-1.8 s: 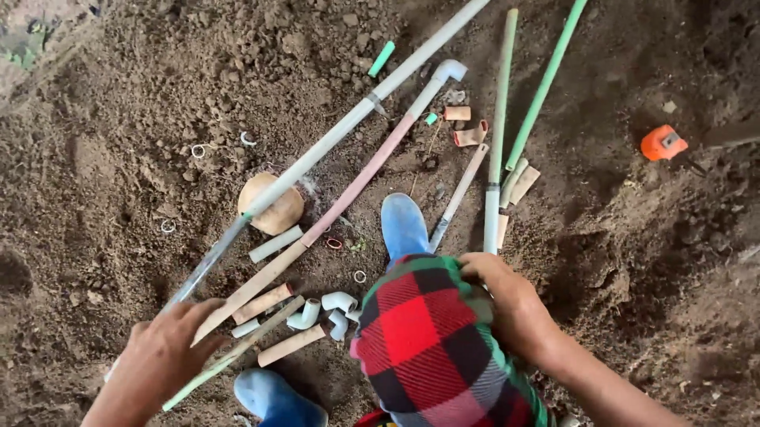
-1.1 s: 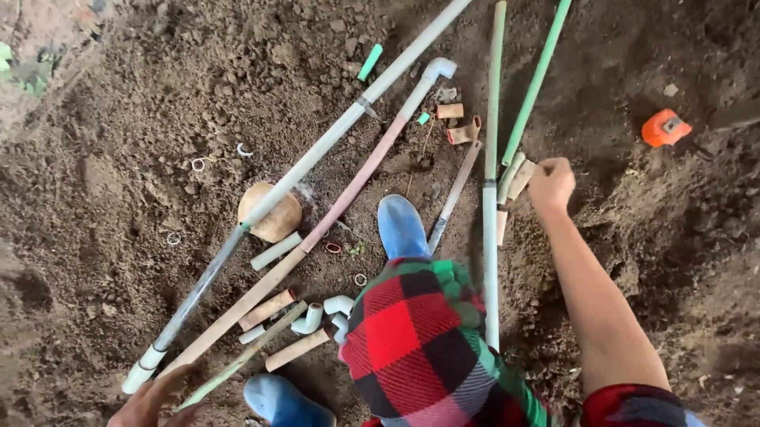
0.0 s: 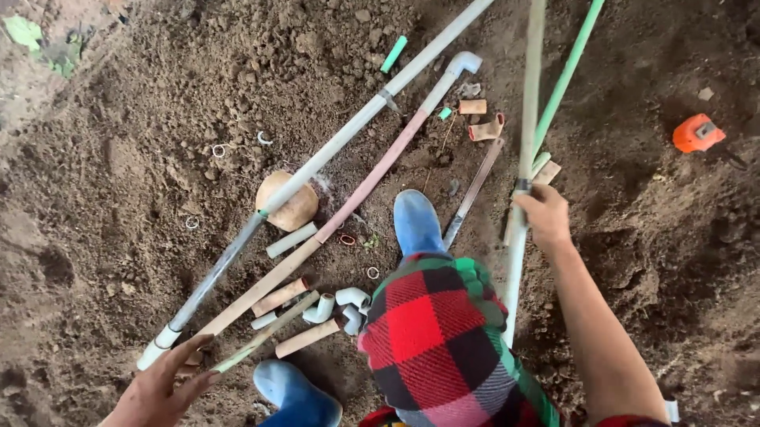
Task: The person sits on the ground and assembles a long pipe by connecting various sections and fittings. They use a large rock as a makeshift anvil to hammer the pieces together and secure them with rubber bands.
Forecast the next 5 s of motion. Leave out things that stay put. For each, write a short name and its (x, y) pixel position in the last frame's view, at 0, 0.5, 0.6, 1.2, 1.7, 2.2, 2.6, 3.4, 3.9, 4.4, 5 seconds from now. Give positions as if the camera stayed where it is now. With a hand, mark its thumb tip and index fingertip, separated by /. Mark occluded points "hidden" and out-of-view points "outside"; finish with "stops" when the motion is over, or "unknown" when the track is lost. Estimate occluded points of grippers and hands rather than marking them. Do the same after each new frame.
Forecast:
green and grey joined pipe: (522, 186) (600, 101) (644, 58) outside (294, 316) (292, 297) (292, 297) (292, 297) (292, 297) (298, 296) (247, 337)
long grey pipe with black band: (385, 95) (385, 95) (385, 95) (385, 95) (385, 95) (396, 97) (402, 92) (405, 93) (412, 67) (403, 64) (463, 53)
dark grey pipe with white fitting: (204, 288) (204, 288) (204, 288) (204, 288) (204, 288) (189, 298) (195, 297) (165, 313) (162, 335) stops
short green pipe piece: (261, 213) (261, 213) (261, 213) (261, 213) (261, 213) (261, 213) (272, 209) (301, 227) (283, 309) (303, 373) (303, 373)
left hand: (214, 378)/(211, 339) (219, 366)/(214, 327) (215, 366)/(204, 329) (147, 284)/outside (283, 364)/(279, 345) (248, 301)/(225, 273) (255, 276)/(247, 248) (275, 251)/(264, 236) (276, 309)/(273, 318) (285, 337)/(278, 333) (244, 380)/(239, 382)
right hand: (519, 201)/(520, 190) (593, 103)/(586, 102) (621, 55)/(630, 38) outside (325, 284)/(311, 273) (359, 165)/(335, 145) (359, 151)/(345, 149) (369, 147)/(348, 161) (379, 133)/(356, 141) (390, 138)/(355, 141) (449, 77)/(415, 77)

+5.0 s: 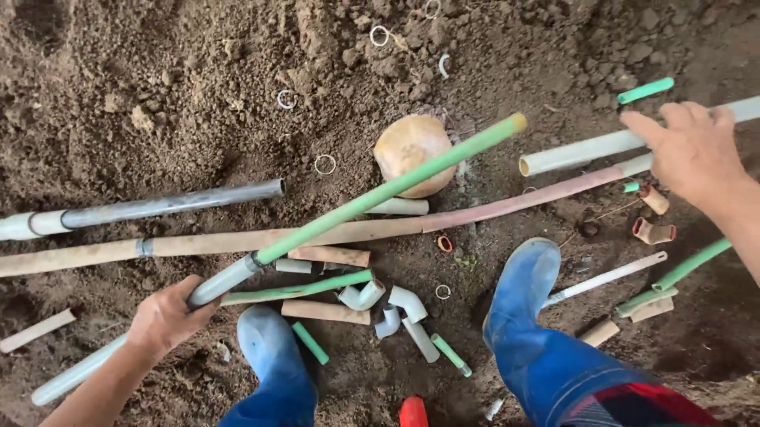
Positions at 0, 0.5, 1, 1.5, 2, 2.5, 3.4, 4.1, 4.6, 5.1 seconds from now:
green and grey joined pipe: (252, 263) (260, 268) (264, 273) (263, 272) (268, 276) (267, 276) (272, 279) (273, 279) (275, 279) (278, 284)
long grey pipe with black band: (677, 130) (689, 119) (681, 119) (679, 123) stops
left hand: (213, 302)/(204, 300) (215, 302)/(204, 306) (220, 306)/(212, 311) (222, 304)/(209, 306) (229, 309)/(220, 306) (228, 312)/(219, 308) (233, 318)/(224, 315) (236, 320)/(224, 314) (236, 318)/(224, 315) (238, 326)/(238, 307)

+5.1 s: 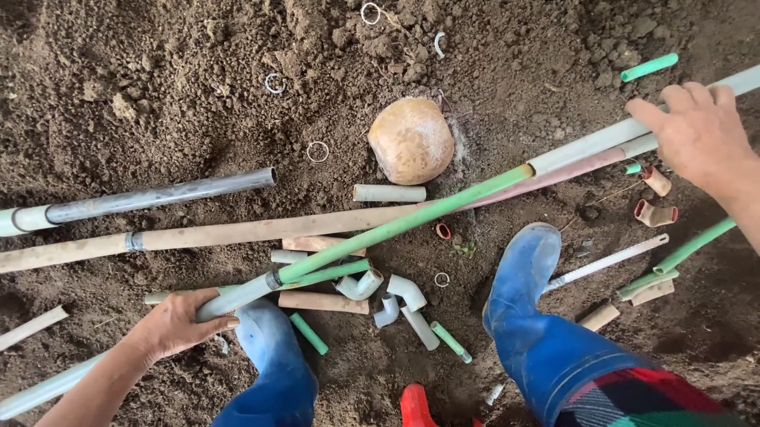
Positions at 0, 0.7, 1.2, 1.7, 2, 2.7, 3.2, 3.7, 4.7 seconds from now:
green and grey joined pipe: (271, 280) (270, 280) (270, 282) (274, 290) (273, 291) (275, 291) (265, 281) (260, 279) (253, 285)
long grey pipe with black band: (682, 109) (678, 106) (676, 107) (677, 108) (677, 109) (677, 110) (716, 93) (705, 94) (718, 91)
left hand: (231, 323)/(230, 304) (232, 323)/(224, 313) (231, 326)/(230, 309) (236, 337)/(236, 320) (235, 336)/(233, 317) (234, 337)/(233, 317) (221, 321)/(223, 294) (213, 318)/(212, 294) (210, 325)/(213, 299)
right hand: (660, 133)/(635, 113) (662, 125)/(637, 104) (668, 132)/(637, 108) (664, 128)/(638, 103) (668, 129)/(641, 104) (676, 136)/(643, 109) (595, 151)/(588, 155) (560, 164)/(546, 158) (567, 158)/(543, 154)

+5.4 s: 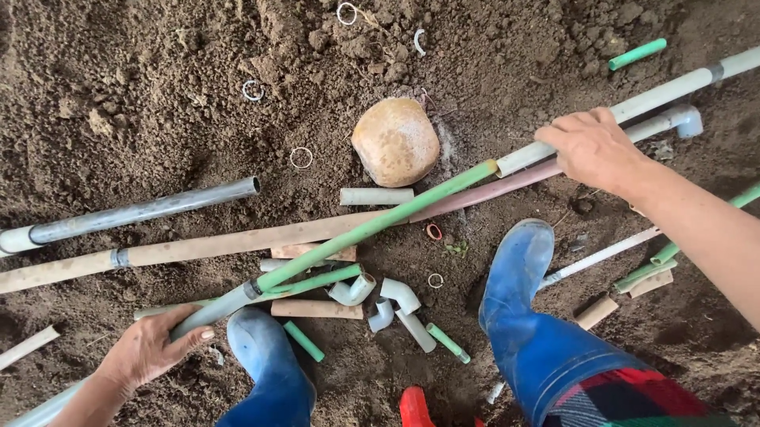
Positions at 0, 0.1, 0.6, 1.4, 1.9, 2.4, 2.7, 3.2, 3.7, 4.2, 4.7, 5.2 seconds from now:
green and grey joined pipe: (251, 289) (251, 290) (256, 290) (266, 264) (292, 242) (319, 254) (312, 255) (278, 254) (154, 269) (107, 301) (103, 296) (50, 387)
long grey pipe with black band: (710, 74) (711, 74) (709, 73) (642, 136) (602, 206) (604, 240) (605, 232) (579, 155) (591, 197) (572, 153) (517, 153) (442, 90)
left hand: (208, 333)/(211, 307) (208, 333)/(211, 305) (213, 332)/(210, 306) (233, 300)/(218, 281) (231, 266)/(223, 261) (280, 277)/(269, 256) (296, 268)/(285, 250) (277, 277)/(267, 255) (257, 266)/(253, 239) (242, 264)/(234, 260) (246, 266)/(243, 237) (271, 266)/(264, 243)
right hand: (567, 155)/(538, 140) (566, 157)/(538, 142) (563, 153)/(538, 139) (496, 198)/(469, 176) (447, 235)/(428, 198) (419, 263)/(398, 225) (404, 261)/(388, 228) (465, 182)/(465, 177) (457, 239)/(456, 222) (500, 186)/(502, 173) (427, 186)/(421, 166) (508, 131)/(510, 98)

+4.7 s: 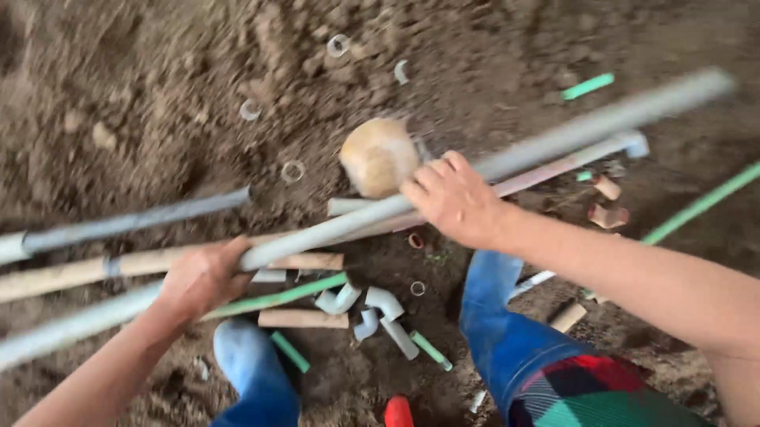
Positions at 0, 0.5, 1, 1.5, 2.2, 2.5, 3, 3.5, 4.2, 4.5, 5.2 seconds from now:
green and grey joined pipe: (113, 311) (57, 400) outside hidden hidden hidden hidden hidden hidden hidden hidden
long grey pipe with black band: (493, 168) (426, 118) (503, 121) (498, 100) (522, 247) (533, 204) (521, 167) (489, 187) (487, 214) (498, 214) (492, 197)
left hand: (247, 282)/(246, 255) (272, 281)/(265, 260) (31, 279)/(29, 272) (675, 381)/(462, 177) (541, 336)/(497, 260) (503, 288)/(488, 251) (510, 276)/(482, 246) (490, 259)/(471, 251) (507, 279)/(450, 226) (529, 290)/(491, 293) (485, 259)/(466, 247)
right hand: (415, 200)/(409, 183) (485, 151)/(484, 122) (599, 108)/(631, 89) (595, 149)/(651, 130) (509, 306)/(511, 232) (541, 265)/(536, 207) (509, 207)/(527, 148) (511, 225)/(524, 153) (504, 190)/(580, 184) (512, 226)/(508, 187) (513, 219)/(522, 187)

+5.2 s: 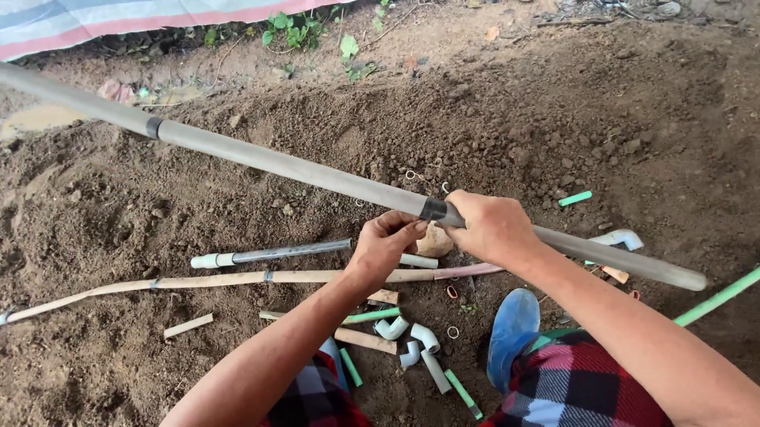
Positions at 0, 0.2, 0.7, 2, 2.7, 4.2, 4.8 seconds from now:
green and grey joined pipe: (76, 100) (84, 110) (77, 143) (72, 190) (166, 291) (196, 328) (292, 322)
long grey pipe with black band: (433, 210) (432, 208) (438, 226) (439, 226) (438, 227) (424, 207) (469, 228)
left hand: (427, 227)/(424, 228) (428, 214)/(423, 223) (439, 239)/(430, 225) (448, 238)/(435, 223) (459, 283)/(450, 275) (366, 245)/(370, 248) (356, 291)/(357, 281)
right hand: (450, 227)/(452, 214) (449, 219)/(454, 205) (453, 258)/(455, 239) (451, 243)/(458, 226) (461, 206)/(471, 217) (472, 207)/(475, 195) (501, 332)/(503, 333)

